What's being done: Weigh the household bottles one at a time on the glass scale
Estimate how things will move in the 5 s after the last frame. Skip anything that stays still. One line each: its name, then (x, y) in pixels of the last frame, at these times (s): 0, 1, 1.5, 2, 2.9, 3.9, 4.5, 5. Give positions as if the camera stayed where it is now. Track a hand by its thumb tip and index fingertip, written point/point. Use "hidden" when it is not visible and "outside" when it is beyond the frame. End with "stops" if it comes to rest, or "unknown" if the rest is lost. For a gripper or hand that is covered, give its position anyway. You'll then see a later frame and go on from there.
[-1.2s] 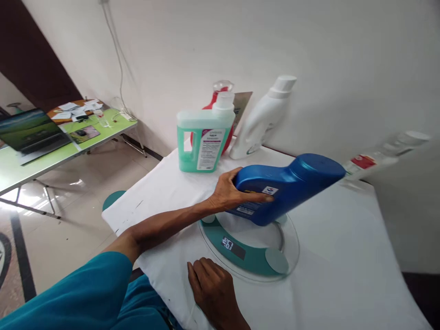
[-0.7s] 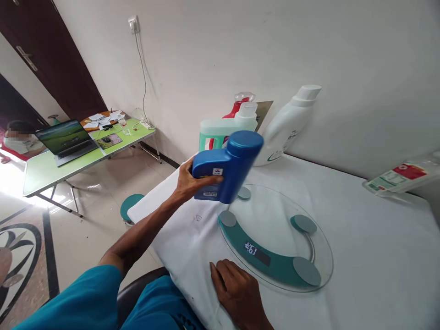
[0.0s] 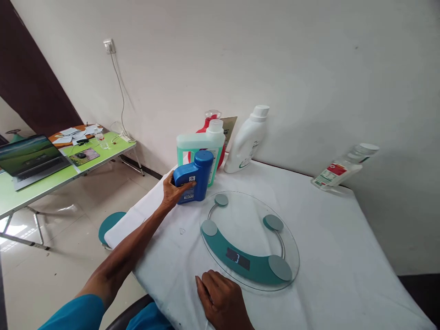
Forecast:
small clear bottle with white cap: (342, 170) (342, 170) (355, 163) (329, 160) (257, 200) (255, 204) stops
left hand: (195, 183)/(185, 175) (367, 178)/(351, 151) (371, 176)/(349, 162) (350, 173)/(335, 160) (267, 221)/(258, 201) (198, 196)/(189, 210) stops

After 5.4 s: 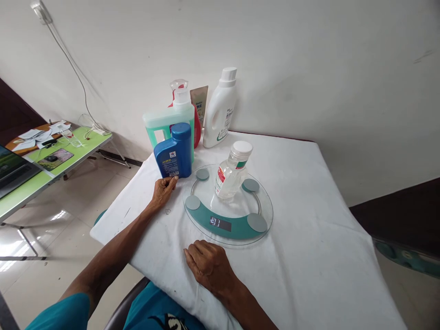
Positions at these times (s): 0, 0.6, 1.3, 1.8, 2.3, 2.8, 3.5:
left hand: (178, 177)/(171, 191) (177, 177)/(171, 191) (177, 178)/(171, 192) (179, 178)/(171, 193) (211, 165)/(207, 155) (248, 197)/(237, 147) (246, 180)/(233, 166)

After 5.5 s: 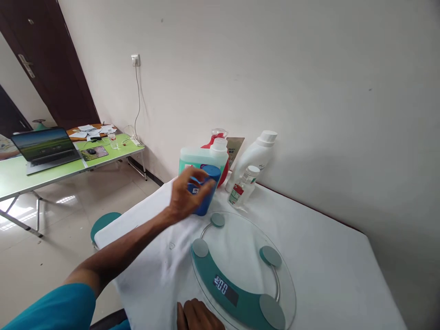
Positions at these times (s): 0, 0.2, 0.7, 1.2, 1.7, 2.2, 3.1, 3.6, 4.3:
large jug of green liquid: (203, 159) (203, 159) (204, 160) (189, 161) (132, 159) (196, 194) (263, 217) (266, 218) (269, 218)
left hand: (212, 181)/(206, 173) (185, 162)/(174, 154) (195, 165)/(188, 171) (182, 162)/(174, 168) (124, 158)/(116, 166) (185, 185)/(158, 198) (261, 211)/(234, 213) (242, 213)/(235, 199) (195, 212)/(194, 218)

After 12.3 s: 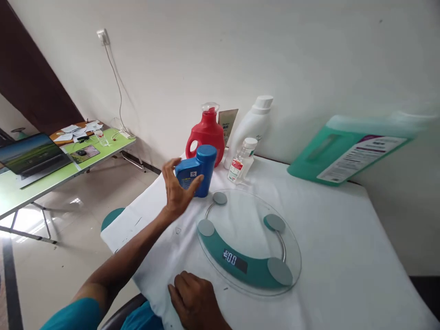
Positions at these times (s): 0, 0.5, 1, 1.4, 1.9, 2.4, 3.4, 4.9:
blue plastic bottle: (196, 172) (194, 173) (221, 173) (258, 199) stops
left hand: (204, 181)/(185, 162) (197, 178)/(187, 169) (222, 182)/(211, 171) (265, 209)/(247, 186) (263, 216)/(247, 189) (190, 178)/(195, 185) (193, 177)/(197, 188) (197, 179)/(199, 188)
right hand: (175, 284)/(175, 299) (175, 281)/(176, 296) (172, 280)/(176, 293) (171, 281)/(175, 293) (172, 280)/(176, 294) (174, 285)/(173, 296) (161, 288)/(165, 298) (162, 289)/(166, 299)

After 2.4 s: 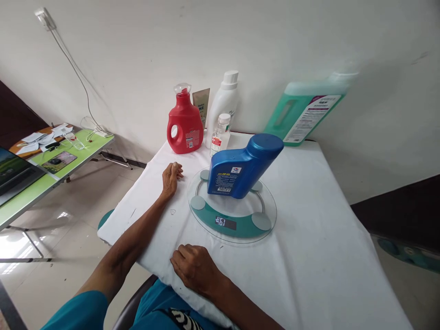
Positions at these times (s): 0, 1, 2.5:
right hand: (180, 258)/(181, 267) (169, 264)/(174, 272) (170, 265)/(175, 272)

